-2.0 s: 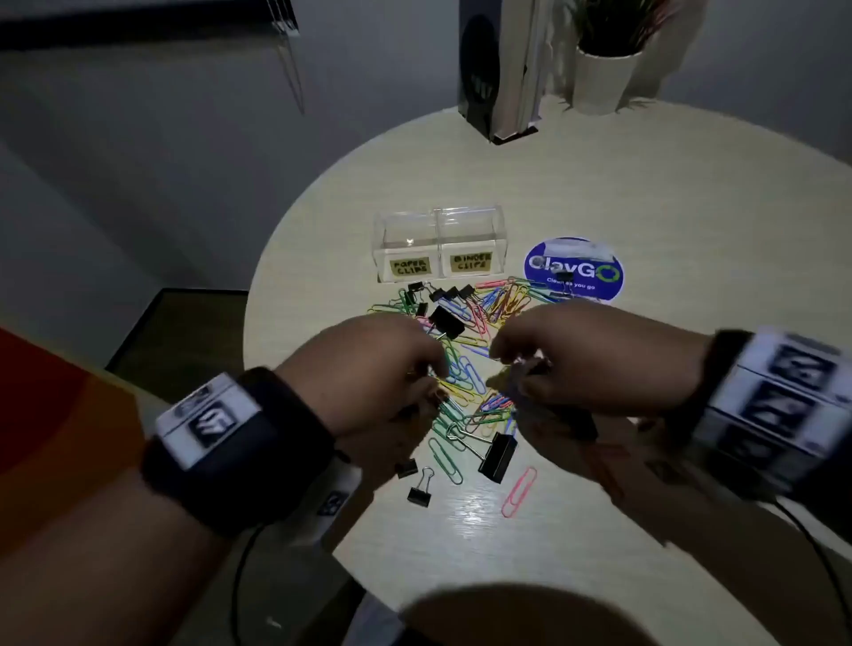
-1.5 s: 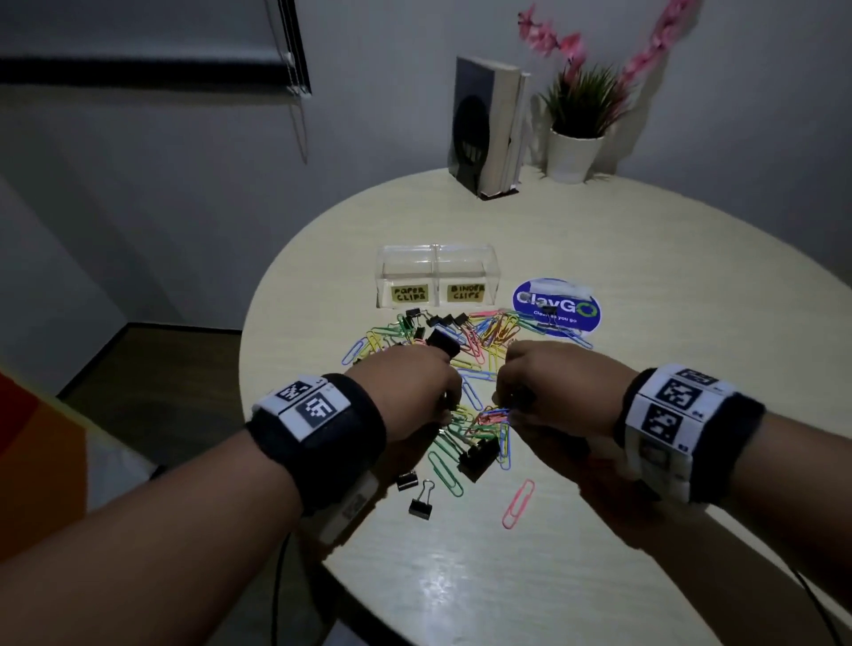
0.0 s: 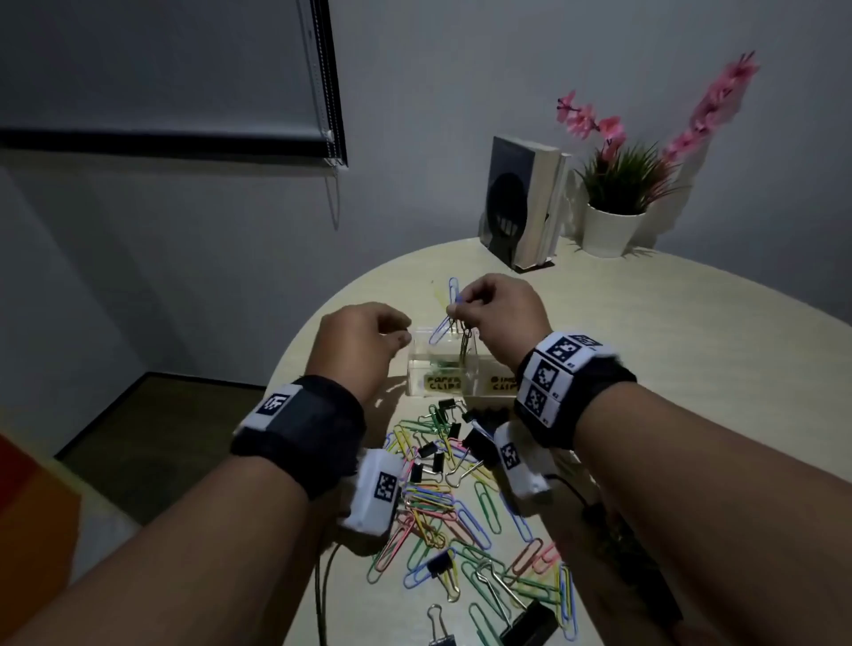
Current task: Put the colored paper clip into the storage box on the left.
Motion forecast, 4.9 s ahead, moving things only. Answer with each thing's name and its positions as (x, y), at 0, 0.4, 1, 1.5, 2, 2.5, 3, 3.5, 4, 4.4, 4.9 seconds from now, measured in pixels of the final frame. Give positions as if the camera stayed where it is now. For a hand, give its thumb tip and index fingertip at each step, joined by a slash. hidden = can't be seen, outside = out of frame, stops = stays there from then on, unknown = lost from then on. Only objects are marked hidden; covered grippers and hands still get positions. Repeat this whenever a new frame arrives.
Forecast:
green paper clip: hidden hidden hidden (526, 435) (473, 316) hidden hidden hidden hidden hidden hidden
left hand: (408, 334)/(410, 325) (416, 416)/(424, 414) (414, 471)/(400, 473) (418, 401)/(410, 398) (441, 337)/(432, 315) (403, 442)/(401, 441) (397, 486)/(400, 486) (425, 520)/(432, 499) (433, 507)/(421, 503) (414, 352)/(406, 367) (422, 348)/(408, 354)
right hand: (448, 307)/(459, 304) (475, 385)/(487, 381) (497, 522)/(508, 513) (525, 467)/(511, 451) (483, 330)/(480, 322) (508, 439)/(494, 430) (552, 564)/(552, 568) (477, 522)/(484, 503) (495, 507)/(508, 503) (502, 366)/(497, 368) (469, 348)/(464, 343)

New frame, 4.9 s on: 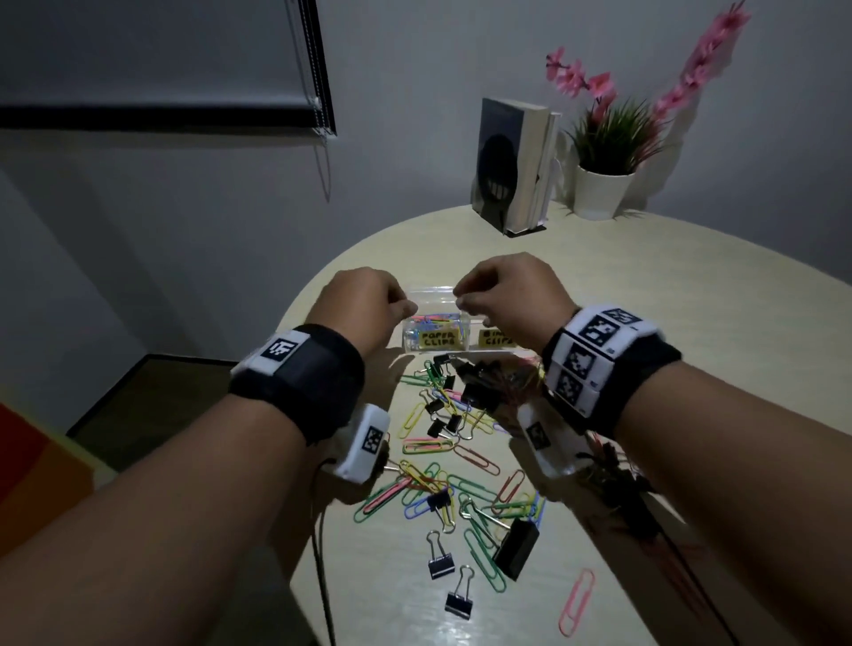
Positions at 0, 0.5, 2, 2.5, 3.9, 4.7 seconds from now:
red paper clip: hidden hidden (517, 350) (444, 298) hidden hidden
red and green paper clips: hidden hidden (407, 482) (407, 482) hidden (424, 412)
left hand: (415, 305)/(402, 312) (436, 464)/(418, 443) (413, 386)/(399, 377) (439, 311)/(422, 300) (420, 482)/(398, 473) (414, 422)/(404, 424)
right hand: (461, 302)/(456, 298) (462, 460)/(481, 449) (498, 382)/(502, 372) (445, 289)/(452, 287) (504, 447)/(502, 443) (504, 428)/(503, 435)

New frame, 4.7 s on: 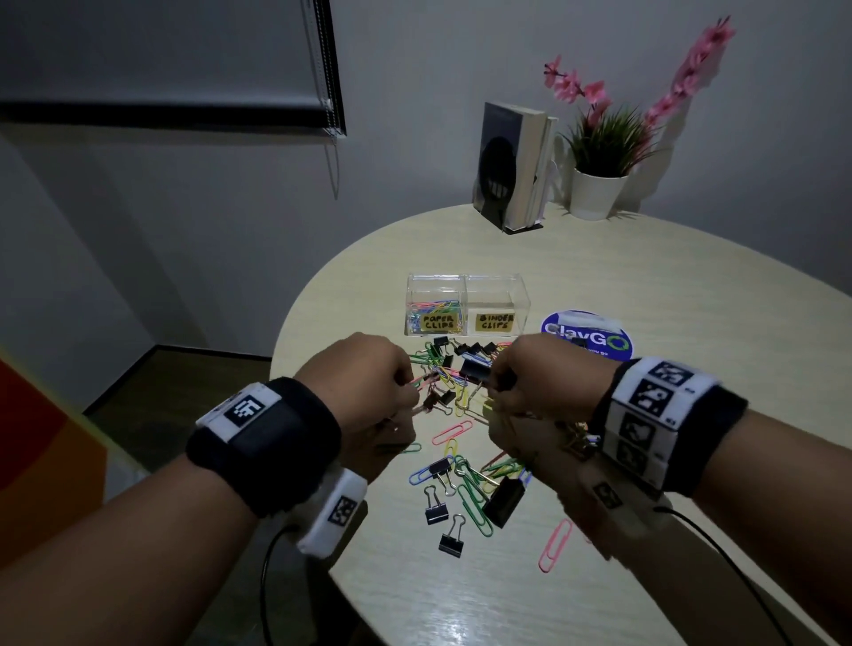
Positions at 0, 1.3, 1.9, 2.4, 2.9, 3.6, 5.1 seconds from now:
yellow paper clips: hidden hidden (404, 424) (418, 448) (408, 410) hidden hidden
pink paper clip: (451, 433) (451, 433) (451, 433) (447, 441) (463, 417) hidden hidden
left hand: (415, 387)/(405, 391) (405, 402)/(412, 390) (394, 427)/(405, 419) (403, 448)/(403, 441) (387, 418)/(386, 415) (416, 286)/(416, 278) (404, 363)/(406, 370)
right hand: (495, 395)/(494, 402) (482, 406)/(456, 401) (458, 429)/(455, 424) (465, 446)/(445, 437) (478, 423)/(470, 422) (456, 272)/(460, 265) (451, 380)/(467, 375)

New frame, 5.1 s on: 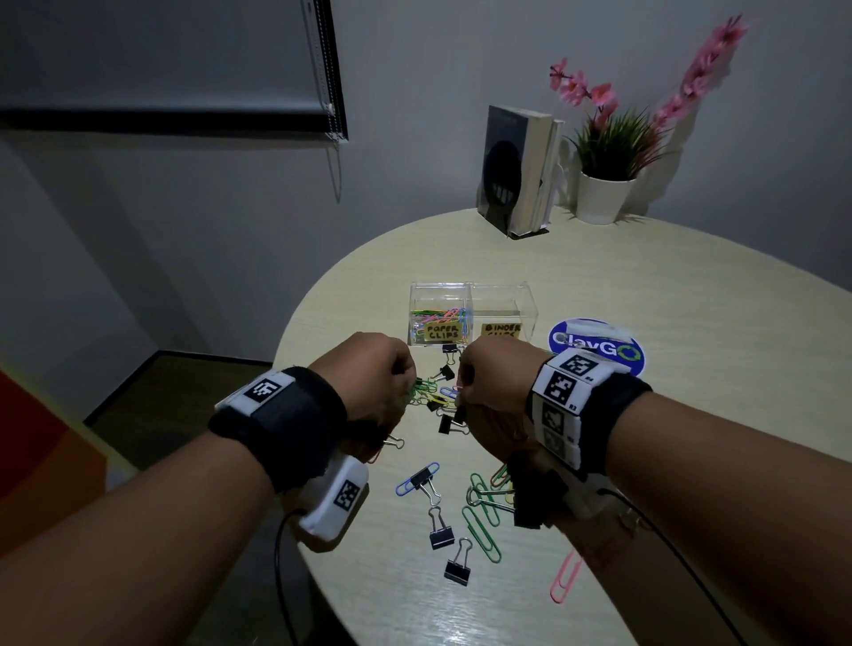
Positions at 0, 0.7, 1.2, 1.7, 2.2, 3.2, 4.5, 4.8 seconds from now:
green paper clips: (421, 390) (423, 307) hidden hidden hidden hidden hidden hidden
orange paper clip: hidden (380, 441) (380, 441) (380, 441) (380, 441) hidden (392, 421) (403, 378)
bunch of green and blue paper clips: hidden hidden hidden hidden hidden hidden (504, 461) (502, 379)
left hand: (407, 376)/(409, 383) (416, 315)/(411, 312) (420, 302)/(419, 297) (403, 387)/(402, 387) (395, 378)/(405, 369) (420, 393)/(425, 393) (382, 446)/(376, 436) (384, 390)/(389, 387)
right hand: (456, 393)/(472, 388) (475, 307)/(481, 307) (455, 280)/(457, 281) (485, 367)/(499, 367) (484, 376)/(487, 379) (502, 465)/(497, 455) (505, 469)/(501, 469) (505, 386)/(505, 388)

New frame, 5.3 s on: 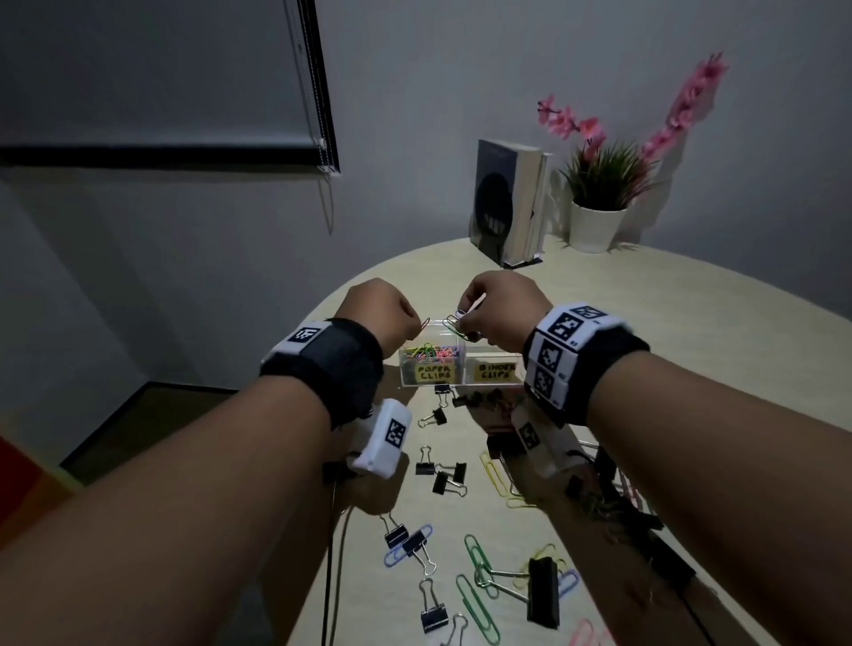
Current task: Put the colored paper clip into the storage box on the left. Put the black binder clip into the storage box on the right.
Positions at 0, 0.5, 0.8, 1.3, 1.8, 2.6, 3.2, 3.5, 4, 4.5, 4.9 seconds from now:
blue and green paper clips: (407, 546) (407, 546) (407, 546) (418, 544) (491, 625) (497, 588) (433, 329) (417, 337) hidden hidden hidden
green and pink paper clips: hidden hidden hidden hidden outside (517, 448) (491, 334) (446, 330) hidden hidden hidden
left hand: (418, 327)/(419, 332) (406, 420)/(404, 424) (374, 533)/(403, 525) (409, 547)/(401, 544) (475, 606)/(492, 597) (488, 591)/(484, 579) (437, 346)/(432, 340) (429, 319)/(415, 322) (510, 488)/(528, 443) (518, 428)/(529, 410) (507, 418)/(486, 419)
right hand: (461, 326)/(460, 321) (484, 388)/(475, 388) (494, 569)/(461, 566) (472, 546)/(489, 540) outside outside (495, 325)/(493, 333) (447, 315)/(445, 320) (562, 452)/(546, 440) (566, 387)/(547, 376) (534, 400)/(530, 385)

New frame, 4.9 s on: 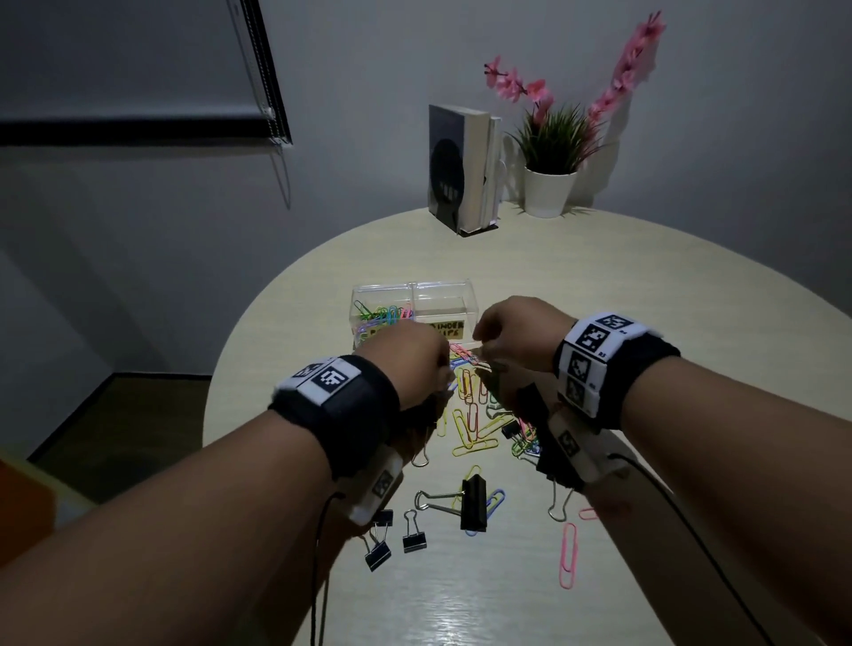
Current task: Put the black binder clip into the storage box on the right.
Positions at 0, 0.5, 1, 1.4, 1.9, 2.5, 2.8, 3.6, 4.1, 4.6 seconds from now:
bunch of blue and pink paper clips: hidden hidden (405, 312) (362, 277) hidden hidden hidden hidden hidden hidden
bunch of red and green paper clips: hidden hidden (457, 319) (382, 251) hidden hidden hidden hidden hidden hidden
small bunch of colored paper clips: hidden hidden hidden hidden hidden hidden hidden hidden (435, 365) (363, 301)
blue and yellow paper clips: hidden hidden hidden hidden hidden hidden hidden (495, 394) (495, 385) (400, 284)
left hand: (452, 371)/(434, 374) (432, 383)/(416, 379) (407, 313)/(397, 317) (367, 273)/(361, 277) (349, 286)/(362, 279) (411, 377)/(418, 377) (450, 377)/(433, 372) (466, 395)/(445, 379) (428, 372)/(425, 377) (373, 286)/(360, 296)
right hand: (479, 354)/(477, 341) (484, 371)/(492, 369) (467, 322)/(466, 315) (391, 252)/(389, 243) (392, 277)/(394, 280) (476, 373)/(464, 370) (477, 366)/(470, 362) (505, 404)/(499, 393) (507, 388)/(507, 390) (408, 289)/(409, 286)

